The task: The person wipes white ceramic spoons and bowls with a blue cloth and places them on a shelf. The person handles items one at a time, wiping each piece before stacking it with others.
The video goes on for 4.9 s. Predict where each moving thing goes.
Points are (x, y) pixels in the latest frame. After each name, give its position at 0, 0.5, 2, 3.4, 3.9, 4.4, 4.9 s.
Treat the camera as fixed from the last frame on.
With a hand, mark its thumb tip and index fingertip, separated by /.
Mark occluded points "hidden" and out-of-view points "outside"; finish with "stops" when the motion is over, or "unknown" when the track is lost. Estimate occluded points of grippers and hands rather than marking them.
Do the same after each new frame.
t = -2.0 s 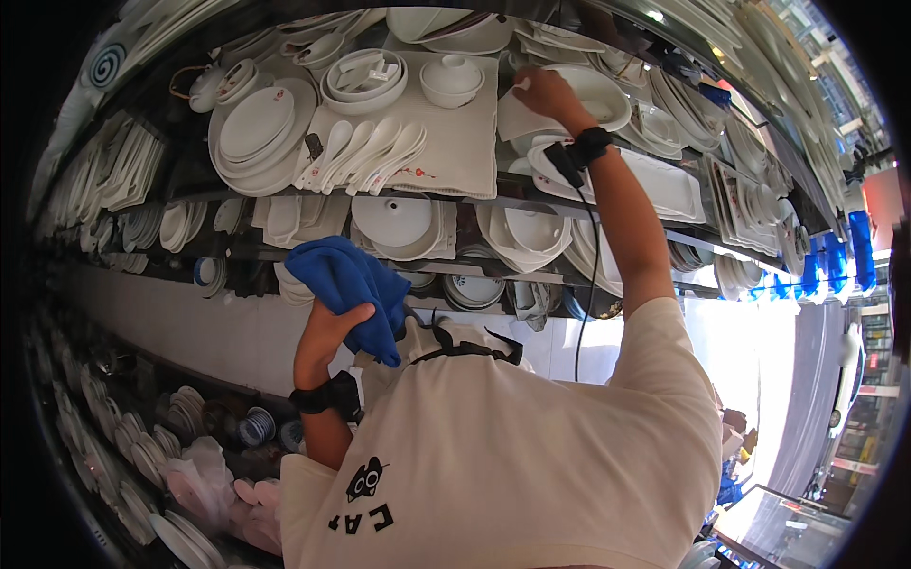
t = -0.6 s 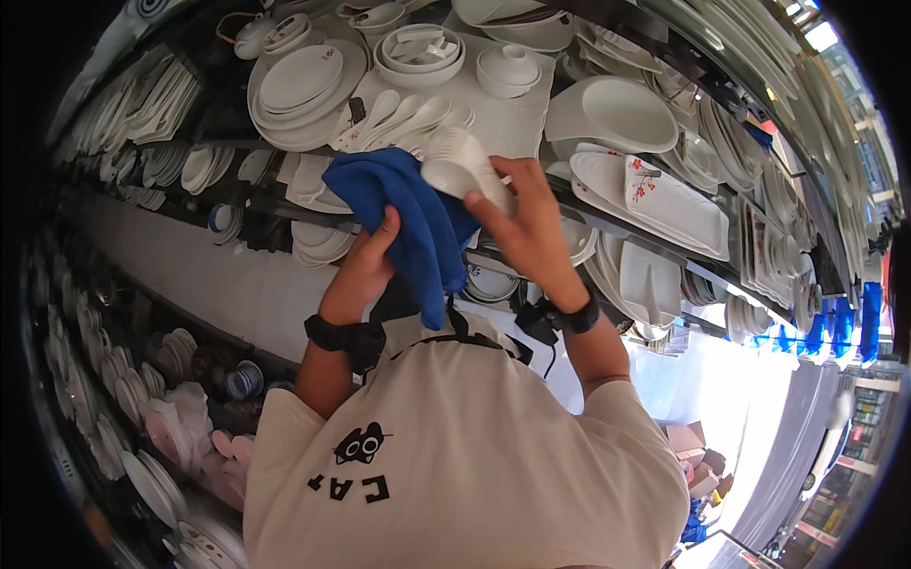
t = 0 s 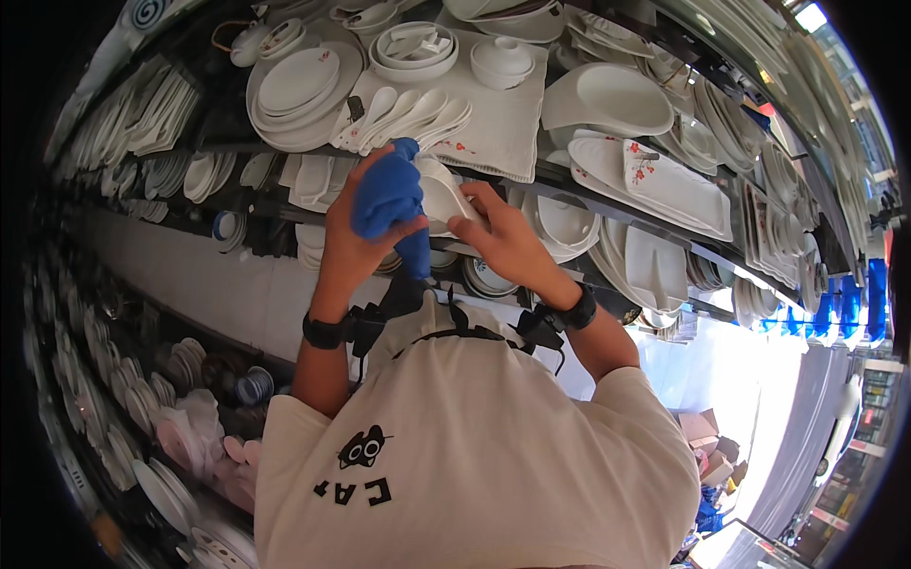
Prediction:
blue cloth: (391, 202) (377, 190) (437, 206) (365, 226) (333, 229) (360, 222) (412, 229)
stack of white ceramic spoons: (441, 196) (456, 195) (522, 148) (513, 149) (563, 123) (609, 146) (661, 107)
left hand: (425, 220)/(390, 159) (396, 195)/(395, 172) (443, 204)/(438, 176) (362, 222)/(369, 199) (317, 219)/(333, 204) (346, 218)/(360, 198) (406, 227)/(406, 207)
right hand: (449, 228)/(461, 193) (448, 229)/(496, 170) (501, 168)/(532, 129) (502, 148)/(521, 114) (586, 105)/(570, 99) (612, 118)/(595, 123) (659, 110)/(659, 91)

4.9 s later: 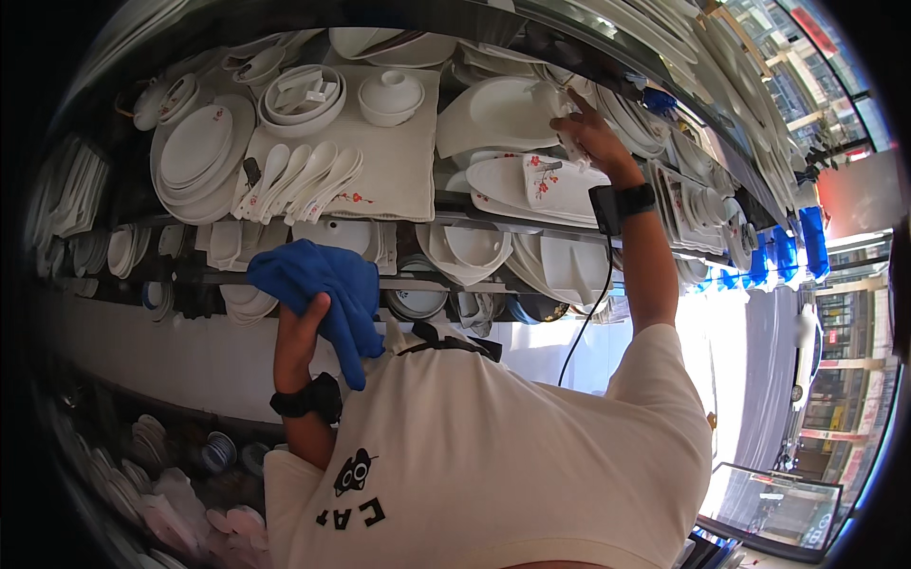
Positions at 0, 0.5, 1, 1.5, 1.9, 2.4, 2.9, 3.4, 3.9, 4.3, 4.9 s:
blue cloth: (325, 292) (341, 308) (330, 315) (329, 320) (327, 320) (303, 313) (282, 327) (288, 295) (280, 251) (279, 260) (261, 242)
stack of white ceramic spoons: (559, 117) (528, 89) (502, 115) (499, 119) (502, 118) (516, 118) stops
white ceramic spoon: hidden hidden hidden hidden hidden hidden (318, 201) (350, 172) (327, 236) (329, 254) (328, 250)
left hand: (318, 293)/(316, 268) (344, 315)/(331, 286) (337, 323)/(324, 297) (338, 328)/(322, 301) (333, 326)/(312, 291) (305, 320)/(291, 290) (282, 332)/(270, 301) (260, 296)/(275, 276) (252, 252)/(272, 227) (304, 270)/(293, 248) (279, 236)/(266, 217)
right hand: (557, 119)/(557, 98) (533, 109)/(531, 83) (525, 130)/(513, 108) (514, 136)/(503, 111) (521, 124)/(514, 99) (358, 178)/(347, 170) (333, 194)/(328, 188) (364, 183)/(361, 170) (374, 259)/(357, 243) (362, 268)/(342, 249) (358, 276)/(359, 279)

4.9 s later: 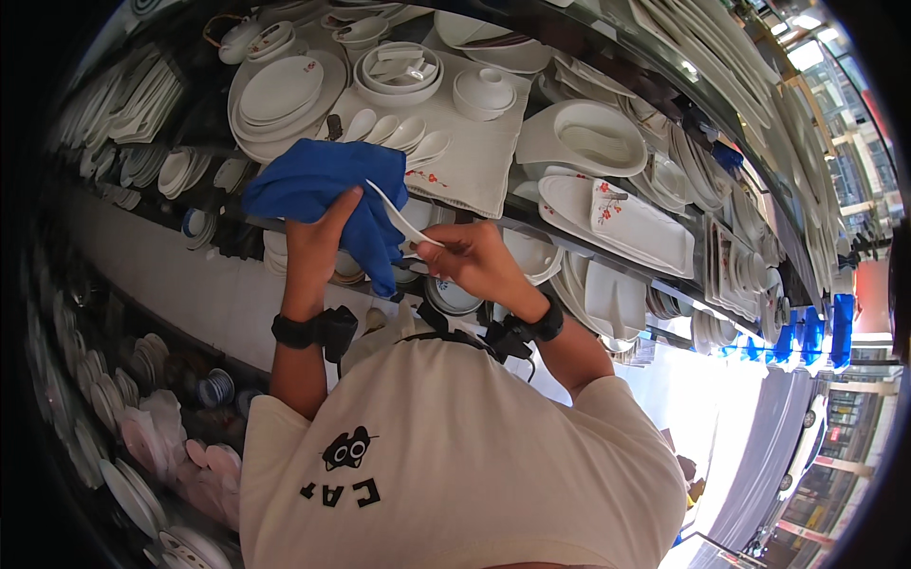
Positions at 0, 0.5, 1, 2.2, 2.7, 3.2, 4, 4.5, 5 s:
blue cloth: (335, 192) (383, 188) (377, 226) (383, 259) (369, 268) (342, 278) (311, 247) (350, 239) (322, 226)
white ceramic spoon: (399, 216) (431, 198) (584, 160) (592, 153) hidden hidden hidden hidden hidden
white ceramic spoon: hidden hidden (417, 156) (417, 156) (417, 156) (413, 157) (426, 155) (384, 217) hidden
left hand: (355, 191)/(345, 170) (408, 193)/(389, 166) (395, 235)/(383, 203) (395, 273)/(389, 243) (385, 280)/(377, 249) (357, 288)/(347, 255) (306, 257)/(306, 228) (376, 250)/(366, 213) (333, 221)/(322, 212)
right hand: (422, 248)/(421, 252) (452, 254)/(453, 269) (622, 194)/(615, 186) (622, 156)/(624, 152) (547, 136)/(547, 127) (418, 126)/(436, 119) (450, 129)/(462, 120) (391, 227)/(387, 208) (385, 246)/(379, 239)

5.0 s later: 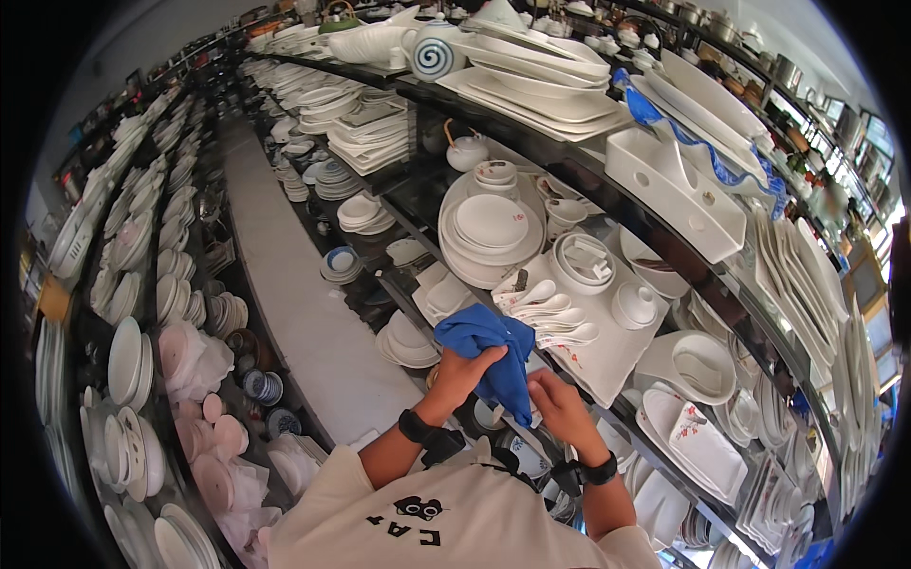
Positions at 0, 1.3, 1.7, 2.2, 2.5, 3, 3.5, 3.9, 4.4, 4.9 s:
blue cloth: (492, 349) (512, 351) (526, 367) (504, 391) (500, 390) (499, 393) (492, 396) (483, 401) (459, 392) (477, 378)
white ceramic spoon: hidden hidden (566, 375) (708, 380) (702, 381) (696, 382) (692, 378) hidden hidden hidden
white ceramic spoon: hidden hidden hidden hidden hidden hidden (564, 336) (564, 336) (545, 335) (610, 343)
left hand: (502, 350)/(498, 339) (524, 358)/(521, 335) (534, 370)/(531, 335) (511, 399)/(516, 367) (505, 398)/(513, 362) (505, 402)/(513, 366) (499, 404)/(503, 368) (488, 408)/(490, 372) (466, 400)/(466, 365) (479, 388)/(484, 364)
right hand: (528, 387)/(524, 380) (546, 404)/(536, 395) (594, 414)/(596, 399) (735, 392)/(735, 389) (727, 390)/(725, 391) (718, 387)/(718, 388) (712, 376)/(715, 370) (567, 344)/(565, 330) (561, 340)/(559, 331) (628, 346)/(617, 338)

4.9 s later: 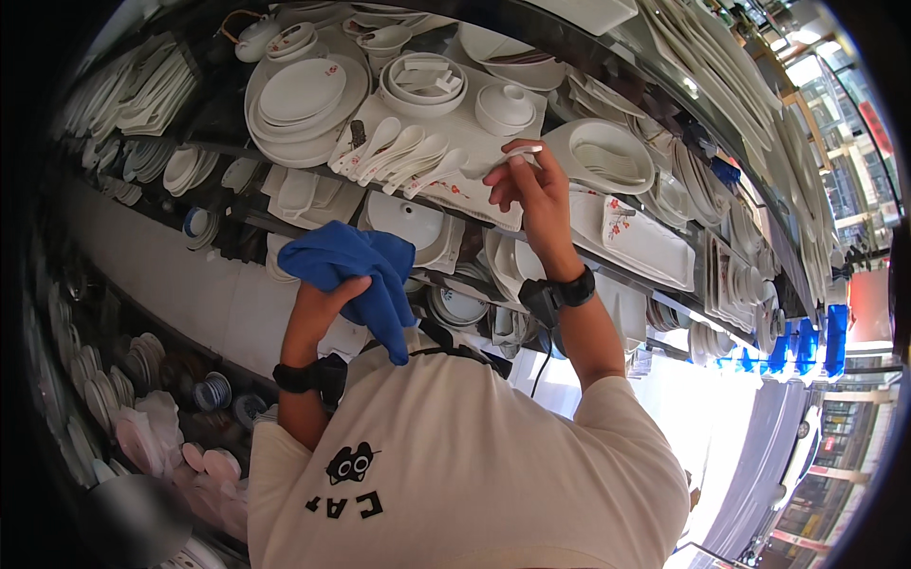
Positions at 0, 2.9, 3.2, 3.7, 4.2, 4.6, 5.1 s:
blue cloth: (356, 270) (437, 228) (416, 227) (403, 254) (403, 253) (381, 263) (369, 277)
white ceramic spoon: (491, 164) (484, 230) (562, 205) (617, 176) (611, 175) hidden hidden
left hand: (364, 281)/(357, 250) (461, 247)/(456, 211) (428, 243)/(427, 207) (412, 274)/(412, 231) (412, 273)/(409, 231) (390, 284)/(389, 249) (381, 295)/(376, 256)
right hand: (517, 159)/(499, 153) (496, 284)/(491, 302) (607, 237)/(602, 221) (649, 186)/(645, 183) (637, 186)/(639, 173) (479, 175)/(474, 158) (393, 167)/(379, 155)

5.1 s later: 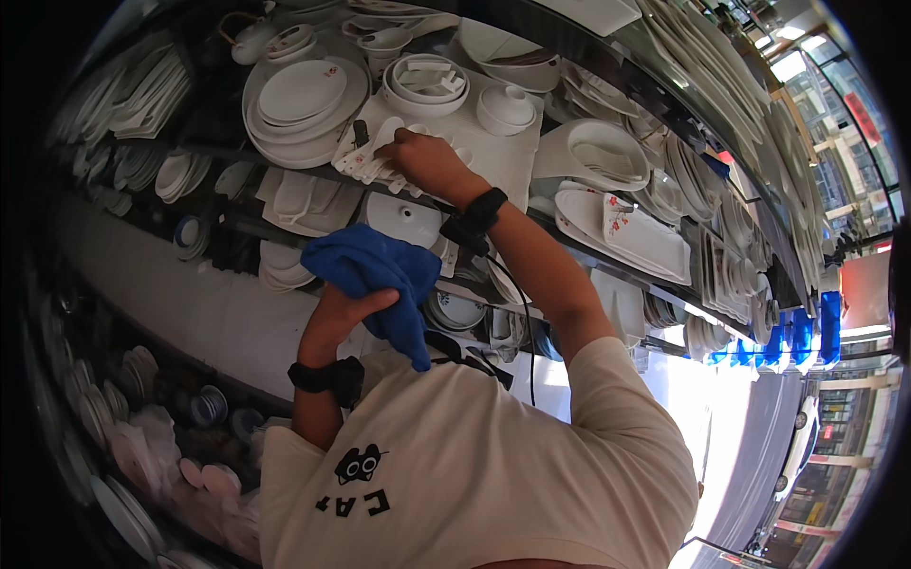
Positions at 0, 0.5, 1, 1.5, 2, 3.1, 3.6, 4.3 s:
blue cloth: (376, 276) (372, 268) (366, 235) (425, 241) (504, 242) (522, 213) (478, 245) (457, 259)
white ceramic spoon: (414, 140) (406, 122) (409, 214) (467, 246) (545, 249) (613, 210) (616, 174) (604, 172)
left hand: (390, 294)/(382, 255) (382, 286)/(375, 246) (374, 243)/(366, 204) (439, 246)/(429, 217) (505, 243)/(505, 211) (550, 220)/(527, 196) (501, 247)/(481, 224) (480, 265)/(454, 232)
right hand: (395, 167)/(380, 155) (407, 134)/(417, 123) (452, 229)/(460, 231) (498, 277)/(511, 273) (577, 274)/(580, 261) (646, 243)/(644, 239) (645, 187)/(642, 184) (625, 181)/(631, 167)

